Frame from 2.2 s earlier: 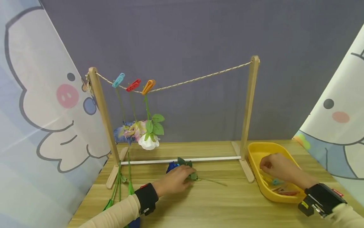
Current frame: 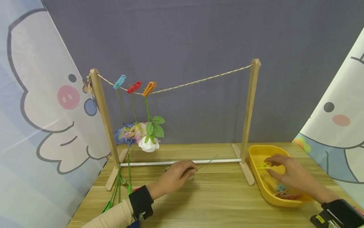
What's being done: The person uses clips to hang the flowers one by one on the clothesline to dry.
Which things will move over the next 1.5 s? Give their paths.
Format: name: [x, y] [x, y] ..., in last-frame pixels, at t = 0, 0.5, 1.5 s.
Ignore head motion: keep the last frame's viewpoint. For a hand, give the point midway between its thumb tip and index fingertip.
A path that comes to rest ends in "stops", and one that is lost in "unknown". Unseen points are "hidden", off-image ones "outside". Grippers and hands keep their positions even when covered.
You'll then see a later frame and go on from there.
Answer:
blue rose with leafy stem: [183, 172] [182, 170] [172, 140]
yellow clothespin: [264, 166] [252, 152] [191, 88]
left hand: [196, 176] [188, 158] [171, 126]
right hand: [269, 171] [258, 154] [194, 82]

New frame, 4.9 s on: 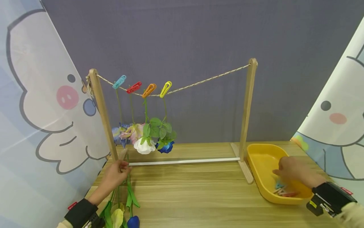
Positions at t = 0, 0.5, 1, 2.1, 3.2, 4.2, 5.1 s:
dark blue tulip: [130, 192] [130, 192] [131, 194] [133, 197] [133, 197] [155, 183] [184, 142]
light blue clothespin: [279, 186] [279, 186] [279, 186] hidden [271, 165] [254, 138] [208, 93]
left hand: [126, 170] [124, 184] [127, 182] [130, 175] [132, 171] [159, 159] [187, 124]
right hand: [281, 176] [276, 181] [270, 178] [274, 178] [275, 168] [257, 139] [207, 88]

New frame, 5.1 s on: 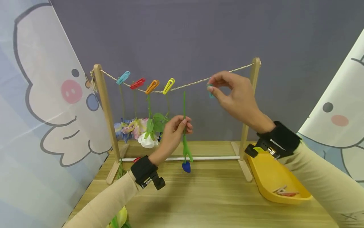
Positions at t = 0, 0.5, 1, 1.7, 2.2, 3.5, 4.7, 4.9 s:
dark blue tulip: [185, 139] [187, 136] [187, 135] [184, 134] [180, 125] [183, 127] stops
light blue clothespin: [211, 91] [188, 80] [183, 79] [179, 83] stops
pale pink clothespin with hook: [280, 190] [280, 190] [280, 190] [280, 190] [280, 190] [280, 190] [280, 190] [278, 180]
left hand: [189, 122] [188, 114] [188, 113] [186, 112] [180, 121] [131, 163] [115, 176] [114, 178]
right hand: [210, 86] [188, 70] [181, 70] [175, 74] [182, 73] [269, 164] [281, 180] [281, 179]

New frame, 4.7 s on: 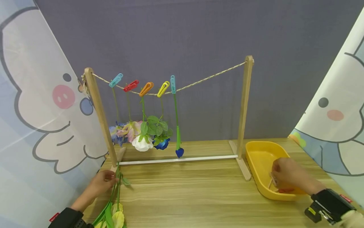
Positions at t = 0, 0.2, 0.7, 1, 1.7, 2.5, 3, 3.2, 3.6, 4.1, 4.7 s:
pale blue tulip: [109, 208] [109, 208] [109, 208] [111, 208] [115, 206] [114, 203] [115, 196] [114, 197] [115, 193] [137, 180] [174, 162]
pale pink clothespin with hook: [274, 182] [273, 178] [271, 177] [271, 174] [270, 171] [271, 167] [267, 154] [264, 153] [257, 146] [243, 135] [230, 117]
left hand: [112, 180] [111, 182] [114, 188] [117, 189] [123, 184] [126, 175] [127, 169] [125, 170] [125, 163] [146, 155] [180, 145]
right hand: [278, 177] [278, 175] [274, 175] [275, 179] [273, 178] [274, 173] [266, 159] [263, 157] [257, 150] [244, 138] [230, 120]

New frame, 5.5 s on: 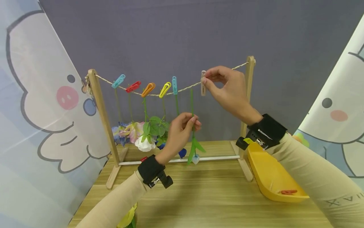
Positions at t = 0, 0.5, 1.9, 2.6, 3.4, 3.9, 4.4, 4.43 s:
pale blue tulip: [193, 136] [195, 130] [190, 126] stops
pale pink clothespin with hook: [203, 84] [196, 73] [186, 80] stops
left hand: [197, 120] [197, 113] [191, 114] [182, 130] [153, 158] [139, 171] [136, 181] [135, 182]
right hand: [204, 77] [197, 64] [183, 71] [197, 76] [240, 116] [260, 149] [277, 178] [279, 181]

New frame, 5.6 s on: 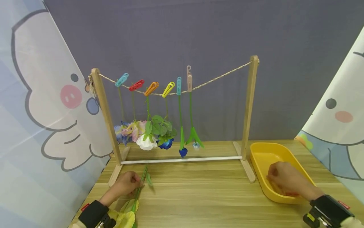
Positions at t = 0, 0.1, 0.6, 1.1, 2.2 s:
yellow flower with green stem: [127, 217] [128, 217] [127, 218] [128, 218] [135, 214]
left hand: [138, 188] [138, 187] [138, 186] [137, 186] [136, 179]

